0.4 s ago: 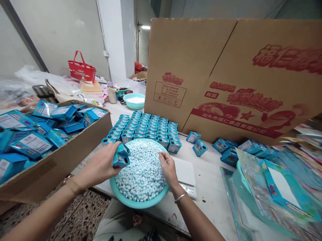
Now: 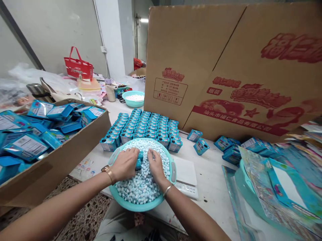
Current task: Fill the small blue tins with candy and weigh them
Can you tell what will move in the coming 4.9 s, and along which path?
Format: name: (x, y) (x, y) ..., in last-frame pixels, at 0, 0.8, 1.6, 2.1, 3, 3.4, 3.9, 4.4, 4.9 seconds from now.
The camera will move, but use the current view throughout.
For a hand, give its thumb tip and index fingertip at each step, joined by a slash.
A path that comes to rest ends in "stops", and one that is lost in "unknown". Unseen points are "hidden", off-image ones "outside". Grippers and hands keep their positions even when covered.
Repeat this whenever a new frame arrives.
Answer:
small blue candy tin: (140, 155) (139, 148) (138, 148) (132, 154) (140, 147) (140, 146) (140, 144) (139, 145) (138, 146)
small blue candy tin: (138, 164) (140, 157) (137, 157) (130, 161) (141, 155) (141, 155) (140, 152) (138, 154) (137, 156)
left hand: (134, 168)/(140, 158) (145, 162)/(139, 143) (143, 161)/(137, 142) (127, 165)/(134, 148) (147, 159)/(139, 141) (144, 158)/(138, 141) (143, 159)/(140, 140) (142, 158)/(138, 140) (145, 161)/(137, 142)
right hand: (149, 151)/(148, 149) (150, 132)/(149, 136) (143, 133)/(143, 136) (156, 152)/(156, 149) (149, 129)/(149, 132) (146, 132)/(146, 136) (145, 133)/(145, 137) (142, 133)/(140, 135) (150, 129)/(141, 134)

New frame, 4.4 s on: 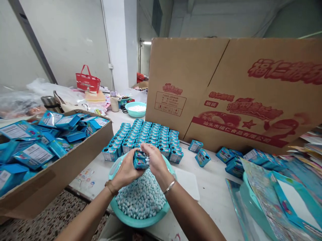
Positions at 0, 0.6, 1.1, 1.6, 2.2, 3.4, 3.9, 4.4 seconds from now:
small blue candy tin: (141, 155) (141, 156) (131, 167) (122, 180) (164, 155) (193, 177) stops
small blue candy tin: (140, 163) (139, 166) (127, 184) (114, 203) (156, 166) hidden hidden (111, 177)
left hand: (144, 168)/(141, 150) (147, 171)/(140, 151) (134, 184)/(129, 158) (112, 201)/(116, 167) (170, 173)/(165, 147) unknown
right hand: (145, 143)/(142, 145) (153, 140)/(144, 144) (159, 152)/(154, 150) (145, 171)/(144, 175) (178, 164)/(171, 158) (229, 193)/(226, 188) (225, 186)/(223, 183) (153, 184)/(153, 173)

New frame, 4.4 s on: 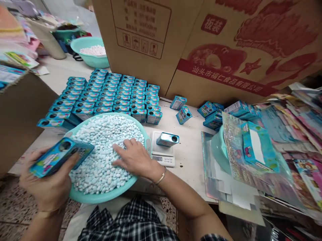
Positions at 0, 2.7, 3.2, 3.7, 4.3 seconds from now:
small blue candy tin: (168, 139) (168, 139) (167, 138) (169, 138) (169, 124)
small blue candy tin: (61, 158) hidden (74, 149) stops
handful of pale blue candies: hidden (204, 152) (200, 149) (196, 145) hidden
right hand: (113, 162)/(114, 148) (208, 143)/(207, 146) (205, 141)/(202, 144) (200, 138)/(196, 139) (191, 109)/(185, 105)

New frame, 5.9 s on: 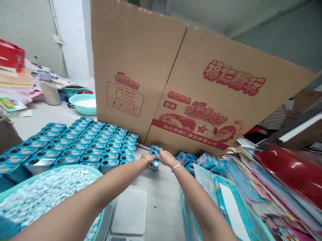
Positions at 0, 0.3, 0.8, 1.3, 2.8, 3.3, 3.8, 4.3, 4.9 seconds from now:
small blue candy tin: (7, 226) (7, 226) (7, 226) (15, 215) (131, 198) (138, 202) (156, 201) (148, 198) (139, 201)
handful of pale blue candies: hidden hidden (156, 223) hidden (156, 201) (160, 210) (159, 210) (165, 214) hidden
right hand: (158, 157)/(159, 153) (173, 142)/(172, 147) (157, 206)/(158, 212) (143, 208)/(141, 217) (165, 183)/(162, 186) (169, 195)/(167, 198) (164, 196)/(163, 196) (174, 204)/(173, 207) (161, 217)/(164, 216)

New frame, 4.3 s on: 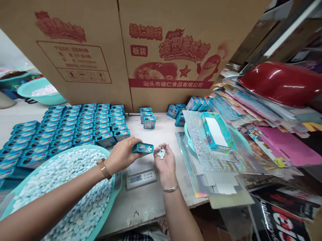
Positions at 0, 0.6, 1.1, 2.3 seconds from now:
small blue candy tin: (143, 149) (138, 153) stops
left hand: (142, 152)/(143, 145) (133, 158)/(129, 138) (123, 155)/(121, 136) (136, 160)/(136, 143)
right hand: (167, 145)/(166, 146) (162, 157)/(164, 155) unknown

